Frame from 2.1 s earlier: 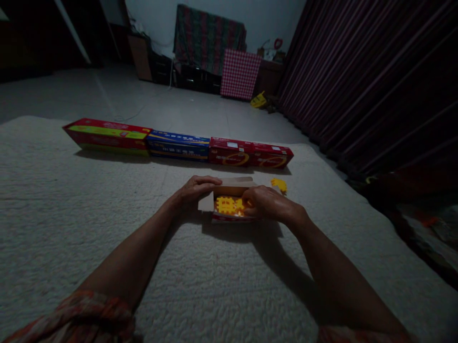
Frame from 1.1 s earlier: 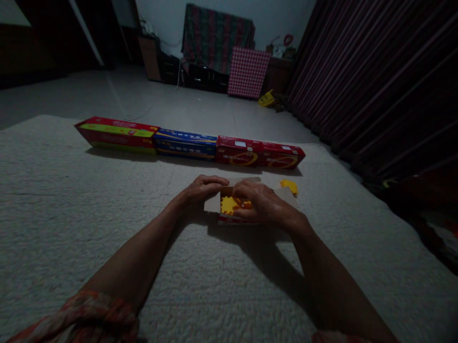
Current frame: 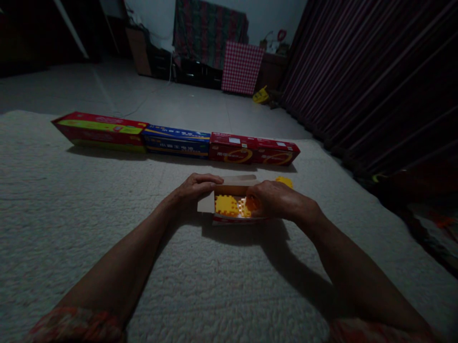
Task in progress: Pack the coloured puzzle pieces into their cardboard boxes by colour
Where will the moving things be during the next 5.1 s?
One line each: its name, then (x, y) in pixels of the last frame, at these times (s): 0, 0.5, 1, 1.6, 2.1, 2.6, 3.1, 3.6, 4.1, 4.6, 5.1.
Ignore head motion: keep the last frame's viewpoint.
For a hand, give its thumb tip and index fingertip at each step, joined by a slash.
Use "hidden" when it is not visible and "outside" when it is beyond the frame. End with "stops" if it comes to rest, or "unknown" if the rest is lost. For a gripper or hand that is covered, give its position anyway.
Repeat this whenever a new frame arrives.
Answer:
yellow puzzle piece with recessed centre: (248, 205) (250, 204) (249, 204) (249, 205) (250, 204) (253, 203) (225, 200) stops
right hand: (254, 209)/(250, 202) (266, 198)/(261, 205) (261, 208)/(258, 214) (258, 207)/(256, 216) (257, 206)/(246, 205) (257, 198)/(252, 198) (230, 193)/(225, 191) (258, 205)/(251, 209) (259, 205)/(257, 208) stops

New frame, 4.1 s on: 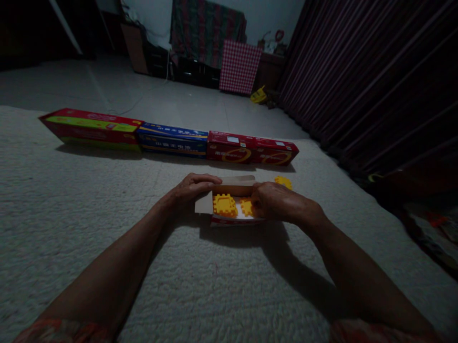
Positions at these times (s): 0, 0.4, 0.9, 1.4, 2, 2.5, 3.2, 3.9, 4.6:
right hand: (259, 206)/(257, 209) (261, 205)/(261, 209) (259, 205)/(258, 208) (255, 203)/(253, 204) (257, 204)/(256, 205) (261, 203)/(257, 205) (256, 205)/(250, 209) (279, 179)/(270, 180) (286, 187)/(283, 176)

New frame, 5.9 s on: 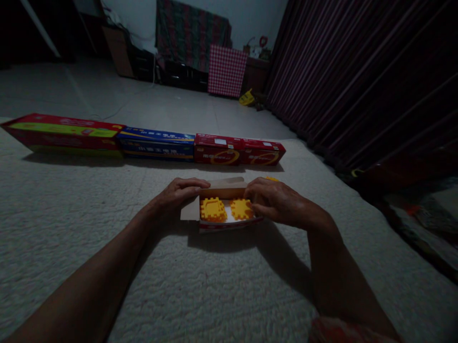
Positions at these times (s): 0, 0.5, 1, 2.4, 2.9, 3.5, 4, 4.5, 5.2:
yellow frame puzzle piece: hidden (273, 180) hidden (244, 205) (244, 205) (244, 205) hidden hidden hidden
yellow frame puzzle piece: hidden hidden (276, 183) hidden (273, 182) (284, 167) (248, 192) (245, 205) (242, 205)
right hand: (255, 203)/(248, 203) (278, 186)/(269, 174) unknown

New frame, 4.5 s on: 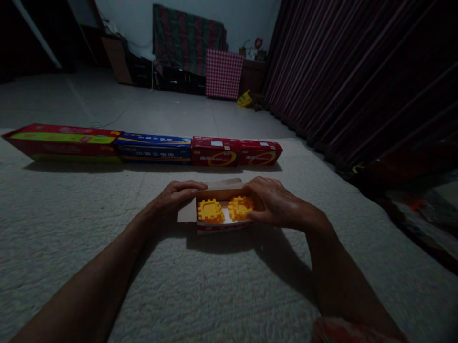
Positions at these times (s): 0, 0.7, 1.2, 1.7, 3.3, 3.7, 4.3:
flat yellow puzzle piece: (271, 184) (271, 184) (271, 184) (275, 177) (242, 207) stops
left hand: (200, 191)/(205, 191) (200, 191)/(205, 190) (201, 191)/(205, 191) (200, 191)/(205, 190) (198, 190)/(202, 178) (174, 182)/(181, 178) (203, 197)/(192, 177)
right hand: (251, 212)/(244, 199) (247, 206)/(246, 213) (283, 186)/(270, 174) (276, 184)/(270, 173) (287, 172)/(287, 160) (281, 188)/(270, 183) (254, 199)/(254, 182)

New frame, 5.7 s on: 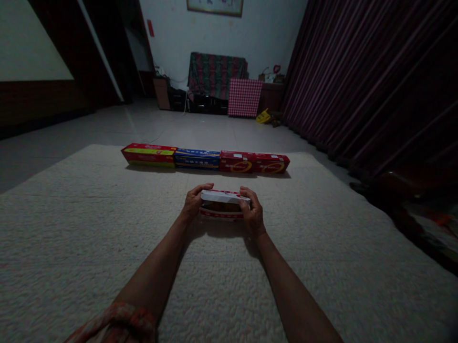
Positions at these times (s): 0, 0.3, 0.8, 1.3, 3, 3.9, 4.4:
small red and white cardboard box: (224, 204) (224, 204) (225, 203) (226, 204) (213, 231) stops
left hand: (210, 192)/(211, 188) (204, 191)/(209, 185) (211, 199)/(213, 191) (211, 200)/(215, 194) (192, 223)/(187, 207) (192, 222)/(187, 207) (195, 225)/(188, 207)
right hand: (241, 200)/(240, 193) (240, 201)/(239, 196) (240, 202)/(239, 197) (242, 203)/(239, 202) (231, 231)/(236, 213) stops

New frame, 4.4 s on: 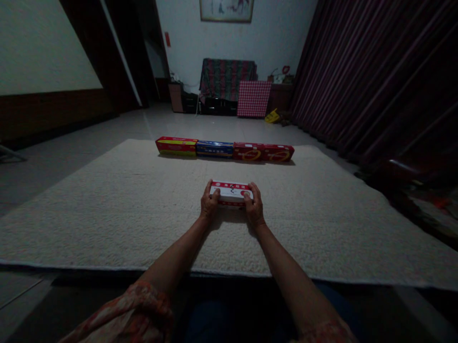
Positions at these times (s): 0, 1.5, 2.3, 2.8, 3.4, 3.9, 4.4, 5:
left hand: (218, 189)/(212, 179) (218, 191)/(214, 173) (219, 192)/(216, 172) (220, 189)/(218, 175) (228, 193)/(235, 181) (234, 190)/(238, 184) (239, 189)/(245, 184) (237, 177)/(238, 176)
right hand: (246, 193)/(248, 184) (238, 195)/(233, 187) (239, 190)/(232, 184) (242, 191)/(239, 176) (242, 194)/(244, 173) stops

